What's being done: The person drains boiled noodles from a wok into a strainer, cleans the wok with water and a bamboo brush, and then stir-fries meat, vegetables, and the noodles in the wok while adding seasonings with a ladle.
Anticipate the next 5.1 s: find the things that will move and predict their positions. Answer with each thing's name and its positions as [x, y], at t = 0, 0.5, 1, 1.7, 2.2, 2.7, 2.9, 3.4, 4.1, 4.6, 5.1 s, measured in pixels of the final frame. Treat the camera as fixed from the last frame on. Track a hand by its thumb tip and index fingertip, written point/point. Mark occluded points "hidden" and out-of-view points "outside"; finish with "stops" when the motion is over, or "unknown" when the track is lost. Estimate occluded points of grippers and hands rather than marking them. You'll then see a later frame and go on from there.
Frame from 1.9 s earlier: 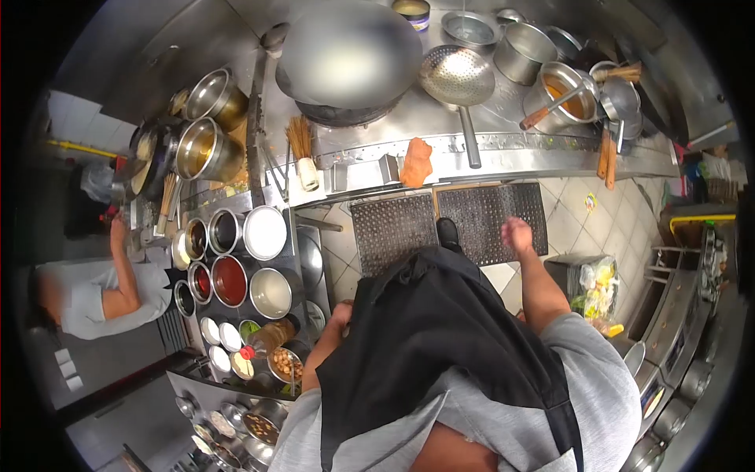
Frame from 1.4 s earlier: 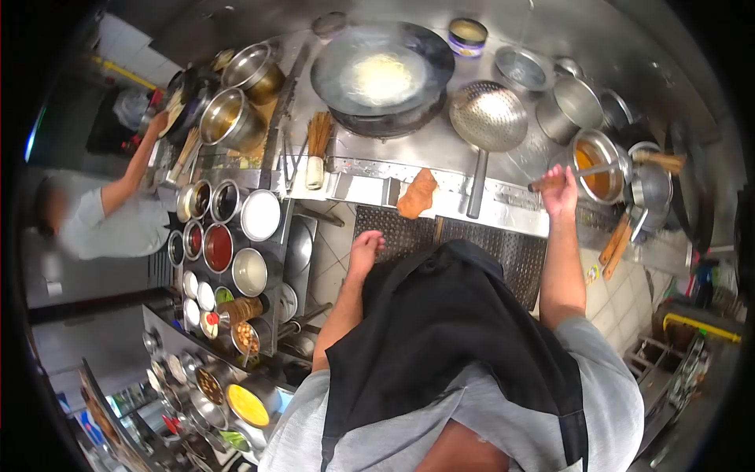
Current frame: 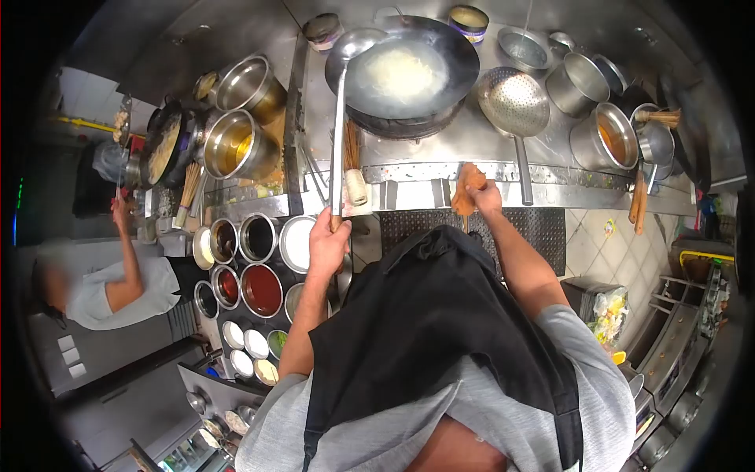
long steel ladle with wooden grip: [341, 118] [467, 88] [616, 144] [613, 161] stops
orange cloth: [468, 189] [502, 190] [616, 243] [521, 219] [392, 336] [369, 365] [369, 403] [370, 394] [378, 359] [390, 350] [402, 351]
left hand: [349, 222]/[345, 209] [417, 194]/[417, 178] [594, 172]/[594, 159] [521, 252]/[503, 222] [378, 340]/[359, 341] [355, 361]/[338, 348] [351, 387]/[337, 371] [360, 383]/[344, 378] [347, 342]/[342, 325] [370, 343]/[362, 330] [383, 360]/[377, 349]
right hand: [465, 187]/[479, 182] [506, 187]/[506, 177] [625, 247]/[606, 231] [502, 250]/[503, 208] [424, 302]/[421, 285] [415, 334]/[415, 318] [414, 379]/[402, 357] [390, 360]/[386, 343] [408, 308]/[405, 294] [402, 294]/[392, 275] [397, 314]/[403, 297]

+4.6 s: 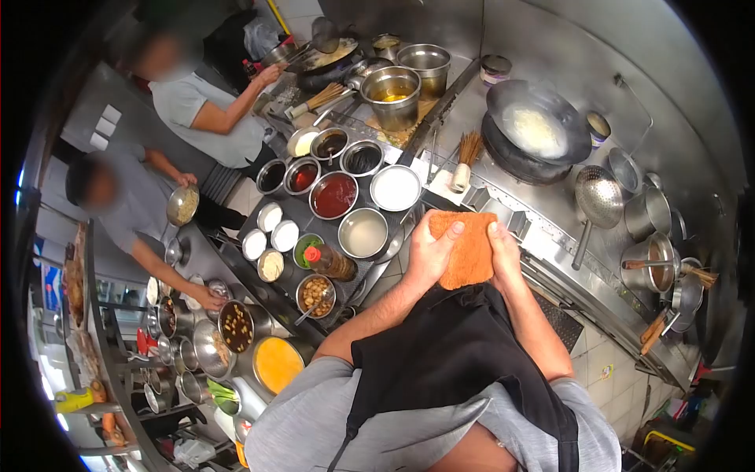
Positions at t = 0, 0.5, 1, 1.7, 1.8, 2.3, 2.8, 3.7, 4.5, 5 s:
long steel ladle with wooden grip: [650, 263] [650, 263] [650, 263] [650, 263] [650, 263] [650, 263] [650, 263] [667, 264] [592, 208] [486, 150]
orange cloth: [464, 248] [469, 252] [462, 253] [462, 240] [464, 240] [466, 250] [506, 256] [632, 328] [612, 286] [554, 256]
left hand: [461, 224]/[454, 218] [458, 246]/[454, 241] [452, 245]/[457, 236] [444, 244]/[447, 234] [446, 244]/[448, 239] [451, 247]/[453, 244] [497, 260]/[505, 243] [647, 265]/[647, 250] [560, 269]/[559, 259] [454, 221]/[450, 204]
right hand: [489, 224]/[483, 214] [477, 235]/[486, 229] [464, 235]/[470, 217] [479, 218]/[487, 199] [483, 218]/[491, 200] [486, 223]/[488, 219] [495, 270]/[493, 240] [645, 320]/[629, 314] [630, 278]/[607, 269] [574, 245]/[547, 238]

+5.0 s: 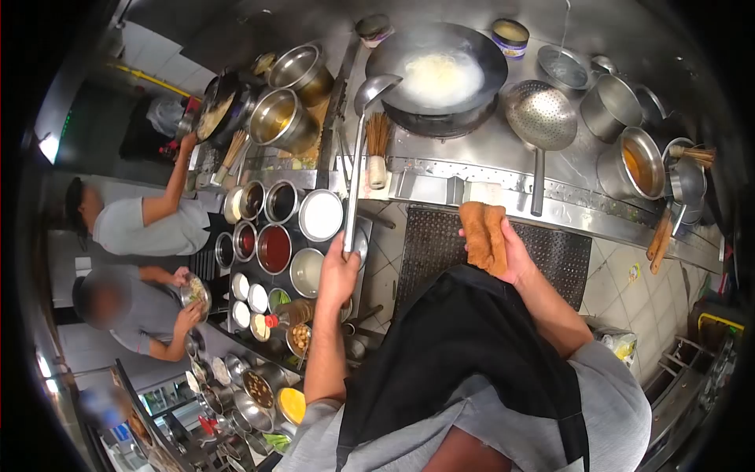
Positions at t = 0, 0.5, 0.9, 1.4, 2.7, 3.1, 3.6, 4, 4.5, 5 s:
long steel ladle with wooden grip: [357, 159] [398, 117] [404, 86] [377, 74] [391, 94] [399, 109] [409, 115] [403, 120] [398, 123] [378, 126]
orange cloth: [484, 237] [511, 185] [497, 169] [487, 174] [491, 170] [493, 179] [495, 187] [492, 182] [481, 169] [480, 169]
pale boiled noodles: [436, 77] [436, 77] [438, 68] [435, 82] [443, 72] [443, 69] [439, 70] [436, 74] [427, 72] [423, 67]
left hand: [355, 252]/[348, 234] [355, 180]/[357, 157] [377, 137]/[379, 116] [372, 114]/[367, 100] [372, 159]/[367, 138] [359, 175]/[360, 152] [389, 185]/[385, 162] [389, 182]/[385, 161] [387, 183]/[383, 160] [351, 186]/[354, 157]
right hand: [505, 216]/[471, 218] [524, 164]/[497, 168] [526, 150]/[488, 146] [507, 161]/[482, 157] [516, 156]/[484, 149] [517, 165]/[486, 158] [520, 175]/[490, 168] [515, 169]/[489, 161] [500, 152]/[473, 151] [499, 154]/[473, 152]

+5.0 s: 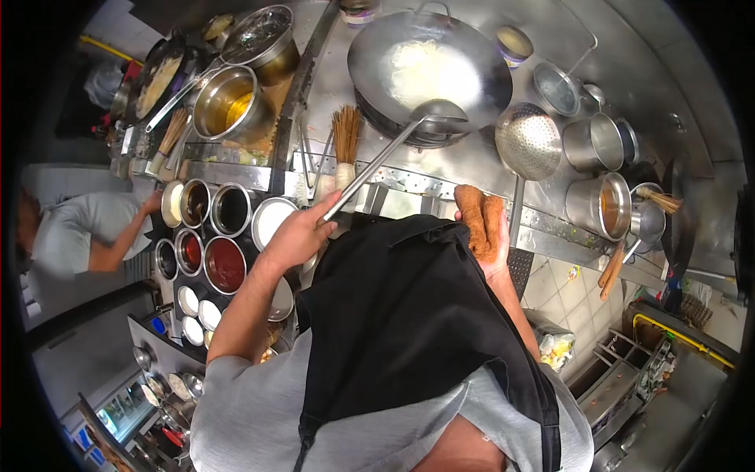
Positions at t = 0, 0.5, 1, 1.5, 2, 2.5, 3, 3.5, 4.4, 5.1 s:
long steel ladle with wooden grip: [380, 159] [395, 113] [384, 87] [392, 101] [381, 93] [375, 106] [444, 68] [593, 60] [338, 109] [359, 105]
orange cloth: [480, 219] [480, 225] [485, 233] [485, 233] [488, 231] [486, 227] [501, 232] [517, 244] [431, 142] [453, 177]
large black wok: [429, 73] [429, 73] [429, 73] [429, 73] [429, 73] [429, 73] [429, 73] [429, 73] [429, 73] [439, 91]
pale boiled noodles: [425, 71] [426, 70] [429, 80] [432, 77] [432, 78] [432, 78] [432, 78] [432, 78] [432, 78] [438, 89]
left hand: [334, 227]/[340, 190] [367, 164]/[368, 136] [372, 135]/[364, 109] [379, 141]/[373, 121] [363, 152]/[352, 123] [370, 162]/[355, 137] [415, 134]/[412, 96] [583, 76]/[582, 51] [317, 211]/[307, 176] [325, 213]/[317, 174]
right hand: [504, 209]/[475, 198] [505, 214]/[478, 201] [512, 227]/[485, 212] [511, 224]/[483, 210] [515, 222]/[489, 207] [511, 220]/[485, 207] [526, 229]/[503, 212] [542, 241]/[520, 221] [433, 124]/[426, 128] [458, 167]/[453, 161]

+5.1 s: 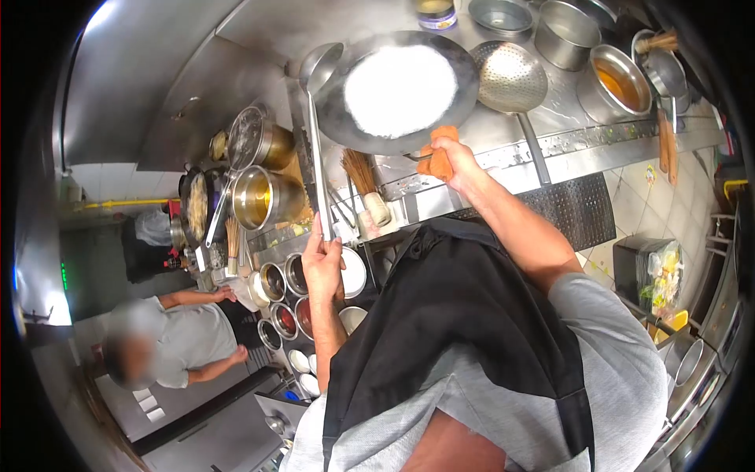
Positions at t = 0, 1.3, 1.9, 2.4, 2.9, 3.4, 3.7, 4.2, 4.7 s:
long steel ladle with wooden grip: [316, 153] [338, 108] [399, 106] [417, 117] [414, 128] [405, 119] [369, 108] [389, 17] [313, 56]
orange cloth: [438, 155] [481, 180] [483, 181] [484, 180] [482, 180] [481, 180] [486, 179] [494, 162] [458, 165]
large black wok: [396, 92] [433, 98] [434, 101] [434, 100] [434, 100] [435, 100] [438, 97] [445, 80] [401, 83]
pale boiled noodles: [400, 90] [470, 87] [478, 86] [486, 84] [486, 81] [485, 83] [485, 85] [509, 79] [513, 84]
left hand: [338, 241]/[319, 217] [284, 183]/[293, 137] [328, 163]/[348, 126] [354, 178]/[368, 139] [353, 187]/[365, 149] [340, 182]/[351, 141] [284, 178]/[306, 132] [283, 48]/[341, 15] [220, 116]/[261, 74]
right hand: [433, 144]/[431, 141] [480, 166]/[471, 163] [482, 167]/[474, 164] [483, 166]/[473, 164] [483, 166]/[472, 164] [481, 167]/[471, 163] [486, 165]/[475, 164] [502, 141]/[486, 142] [455, 149]/[442, 149]

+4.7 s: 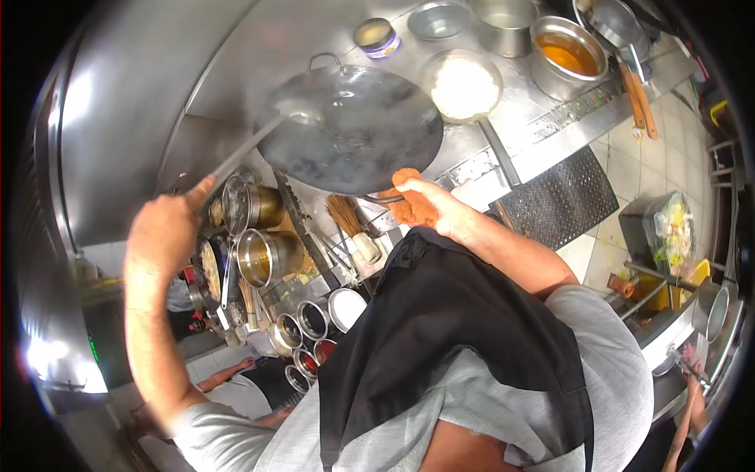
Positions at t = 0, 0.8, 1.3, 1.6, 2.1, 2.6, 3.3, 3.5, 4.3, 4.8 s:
long steel ladle with wooden grip: [242, 153] [370, 79] [450, 32] [408, 39] [322, 201] [293, 200] [565, 57] [567, 70] stops
orange cloth: [409, 199] [432, 173] [585, 161] [529, 159] [371, 178] [409, 181] [615, 192] [590, 183] [433, 178] [377, 177]
large black wok: [349, 130] [343, 126] [343, 126] [343, 126] [334, 138] [342, 128] stops
bamboo wok brush with white handle: [353, 228] [353, 228] [353, 228] [353, 228] [353, 228] [353, 228] [353, 228] [353, 228] [332, 234] [343, 157]
left hand: [190, 220]/[209, 179] [398, 140]/[379, 123] [458, 31]/[457, 34] [414, 58]/[414, 61] [327, 248]/[329, 242] [322, 241]/[300, 225] [566, 106]/[559, 85] [553, 138]/[548, 120] [354, 254]/[334, 255] [322, 176]/[323, 155]
right hand: [400, 186]/[392, 187] [415, 161]/[413, 164] [588, 143]/[576, 151] [530, 140]/[517, 152] [360, 161]/[363, 170] [394, 168]/[397, 171] [616, 181]/[604, 181] [593, 173]/[577, 177] [432, 153]/[422, 164] [367, 173]/[366, 176]

